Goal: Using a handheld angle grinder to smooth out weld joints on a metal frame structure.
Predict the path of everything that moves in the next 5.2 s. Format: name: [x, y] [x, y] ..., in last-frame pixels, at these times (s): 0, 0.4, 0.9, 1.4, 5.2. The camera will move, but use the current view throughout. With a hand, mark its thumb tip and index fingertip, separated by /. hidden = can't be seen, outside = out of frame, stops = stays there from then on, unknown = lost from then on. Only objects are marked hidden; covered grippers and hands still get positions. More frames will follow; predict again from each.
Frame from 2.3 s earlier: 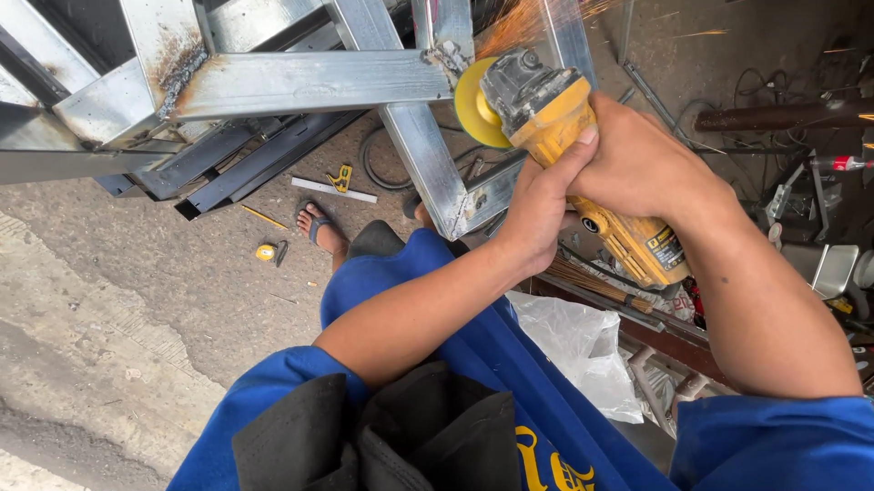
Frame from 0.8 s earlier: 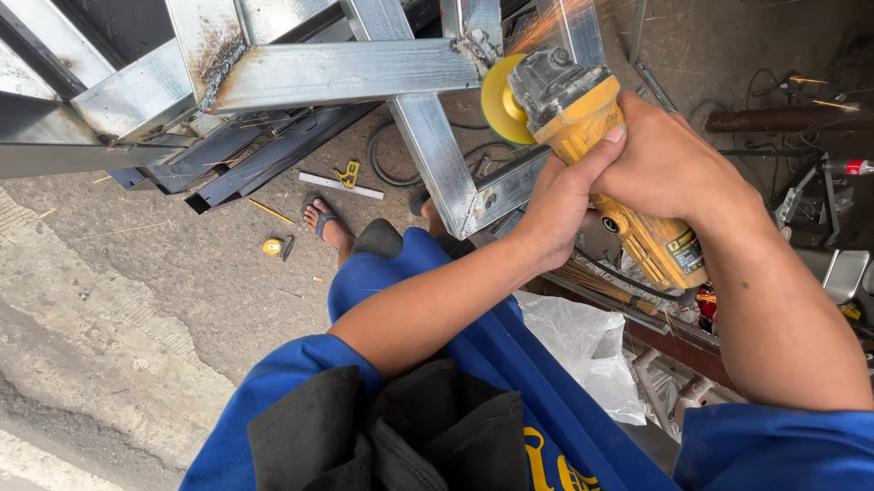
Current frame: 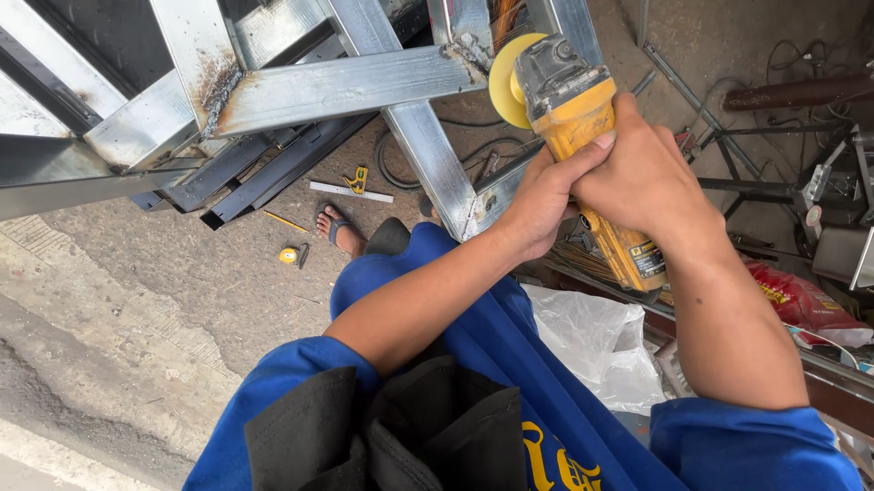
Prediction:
yellow angle grinder: [590, 153] [588, 145] [579, 135] [580, 129] [606, 151]
left hand: [608, 140]/[618, 133] [604, 132]/[617, 127] [598, 127]/[605, 123] [595, 121]/[605, 115] [540, 206]/[533, 193]
right hand: [578, 160]/[596, 129] [578, 158]/[595, 121] [583, 156]/[600, 106] [581, 150]/[594, 100] [591, 173]/[609, 126]

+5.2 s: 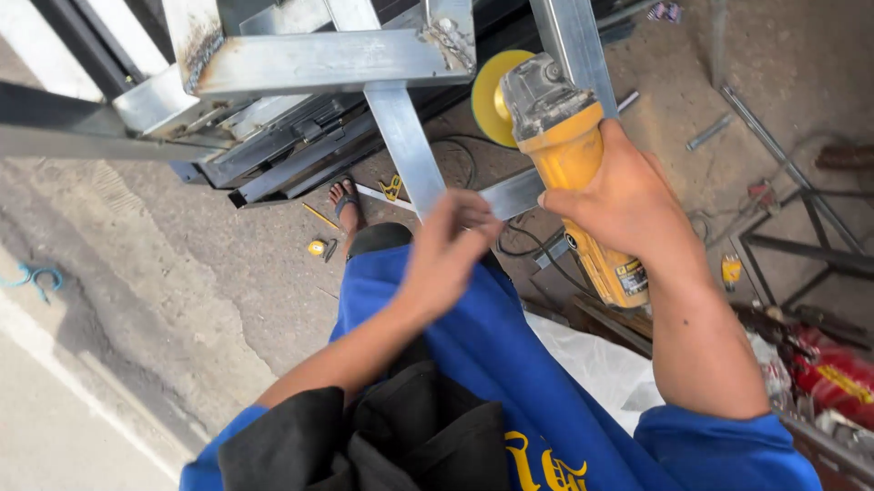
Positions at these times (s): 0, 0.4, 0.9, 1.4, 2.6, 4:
yellow angle grinder: [574, 175] [526, 157] [522, 141] [523, 131] [522, 116] [516, 82]
left hand: [487, 220]/[489, 207] [546, 137]/[561, 151] [547, 137]/[560, 144] [547, 117]/[565, 130] [540, 102]/[559, 109] [536, 62]/[552, 78]
right hand: [551, 195]/[584, 150] [513, 170]/[540, 142] [515, 157]/[550, 132] [515, 149]/[559, 107] [518, 137]/[556, 100] [515, 104]/[549, 50]

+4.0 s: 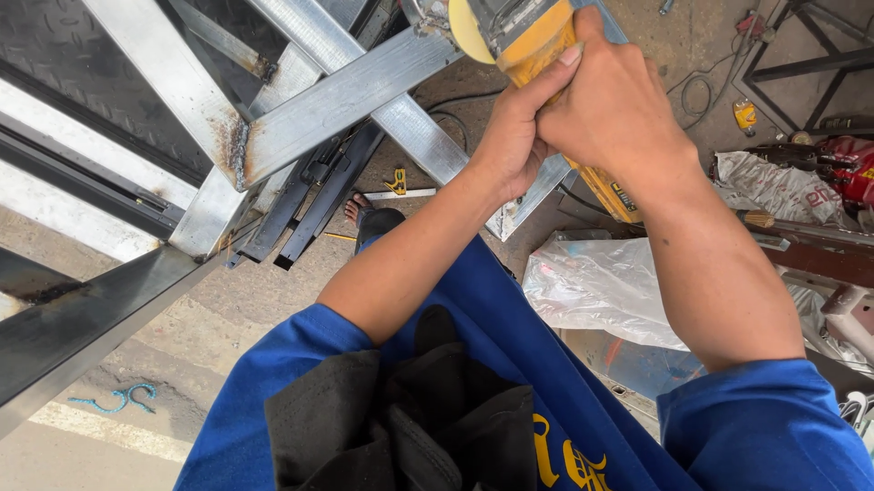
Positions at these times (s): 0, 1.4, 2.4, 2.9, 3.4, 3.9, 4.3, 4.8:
yellow angle grinder: [553, 76] [567, 106] [523, 82] [530, 66] [539, 50] [534, 39] [540, 25] [529, 18]
left hand: [575, 55]/[586, 58] [638, 102]/[599, 80] [580, 77]/[561, 67] [573, 67]/[579, 56] [575, 47]/[580, 43] [573, 34]/[579, 29] [579, 9]/[586, 15] [569, 9]/[574, 6]
right hand: [560, 98]/[573, 32] [517, 204]/[581, 112] [509, 185]/[566, 58] [518, 176]/[570, 44] [524, 163]/[580, 30] [528, 158]/[581, 15] [531, 140]/outside [530, 138]/outside

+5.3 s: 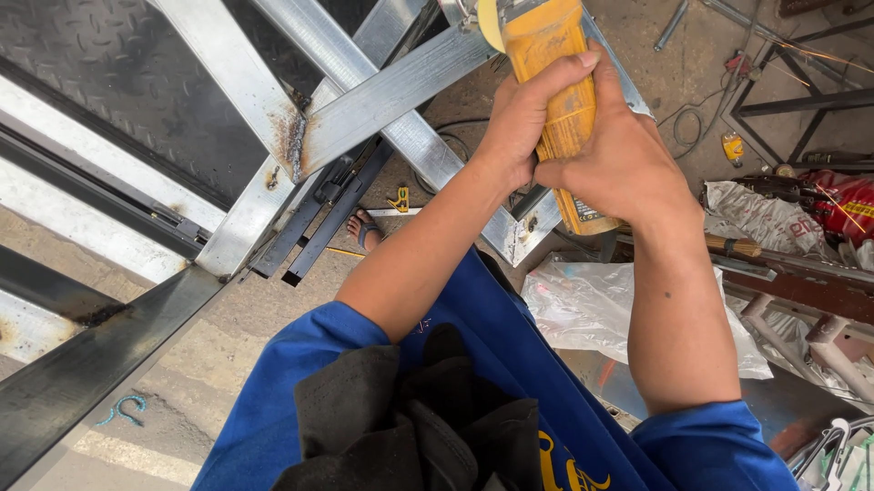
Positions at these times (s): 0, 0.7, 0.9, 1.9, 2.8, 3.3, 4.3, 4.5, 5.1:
yellow angle grinder: [553, 71] [613, 107] [597, 122] [563, 104] [561, 82] [560, 78] [557, 85] [561, 78] [567, 76]
left hand: [590, 62]/[590, 58] [492, 108]/[451, 48] [378, 117]/[371, 82] [340, 159]/[329, 120] [347, 177]/[338, 166] [342, 178]/[340, 162] [325, 178]/[327, 178] stops
right hand: [548, 172]/[595, 48] [578, 140]/[612, 98] [578, 157]/[607, 114] [556, 149]/[563, 82] [581, 125]/[551, 61] [577, 124]/[554, 56] [573, 131]/[551, 59] [578, 127]/[554, 56] [578, 127]/[557, 48]

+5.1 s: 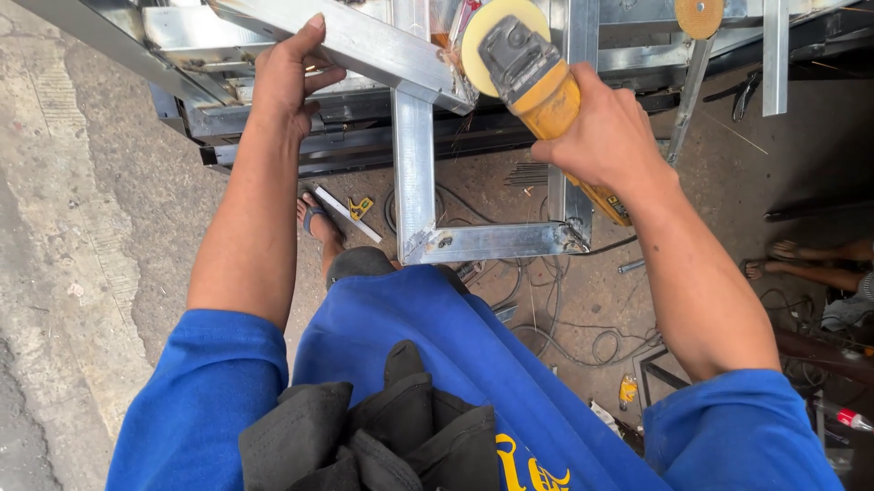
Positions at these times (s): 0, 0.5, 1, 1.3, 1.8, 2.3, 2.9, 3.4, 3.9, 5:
yellow angle grinder: [554, 109] [550, 114] [548, 99] [540, 101] [556, 131] [538, 135] [532, 133] [529, 143] [525, 140] [533, 101]
left hand: [321, 21]/[322, 39] [320, 21]/[313, 39] [320, 23]/[323, 43] [319, 23]/[322, 41] [321, 17]/[316, 36] [317, 7]/[318, 19] [316, 4]/[317, 13] [315, 2]/[317, 8] [312, 1]/[314, 7] [314, 4]/[303, 18]
right hand: [536, 155]/[561, 87] [535, 155]/[557, 93] [537, 140]/[560, 70] [530, 146]/[549, 86] [542, 161]/[552, 104] [518, 161]/[539, 133] [500, 154]/[533, 136] [494, 157]/[535, 138] [493, 153]/[529, 134] [502, 124]/[547, 89]

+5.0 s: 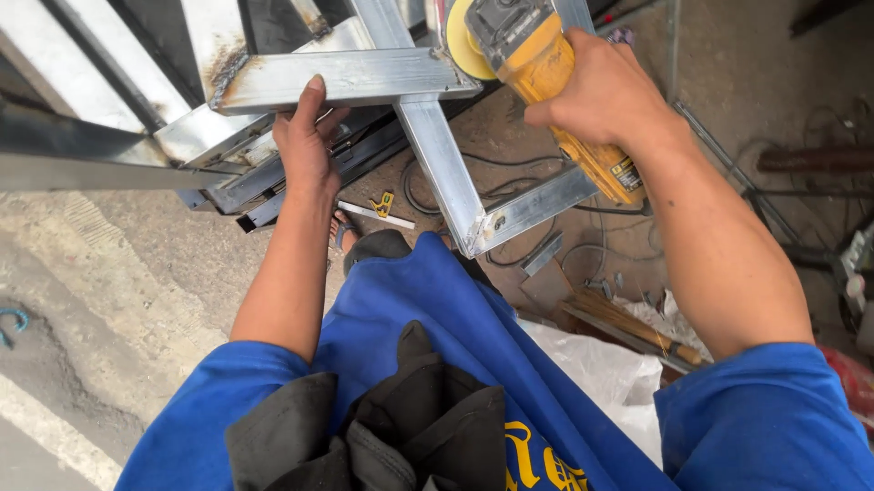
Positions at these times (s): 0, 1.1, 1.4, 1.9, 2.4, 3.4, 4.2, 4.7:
yellow angle grinder: [550, 82] [565, 69] [571, 69] [568, 67] [565, 81] [558, 81] [388, 84] [394, 70]
left hand: [317, 84]/[301, 90] [320, 91]/[302, 101] [322, 92]/[301, 102] [321, 89]/[301, 99] [324, 85]/[307, 95] [325, 78]/[318, 82] [441, 179]/[437, 137] [474, 154]/[482, 114]
right hand: [531, 118]/[557, 62] [560, 113]/[563, 53] [568, 115]/[569, 53] [567, 119]/[565, 46] [564, 126]/[565, 63] [543, 118]/[550, 60] [384, 126]/[391, 62] [361, 132]/[376, 74]

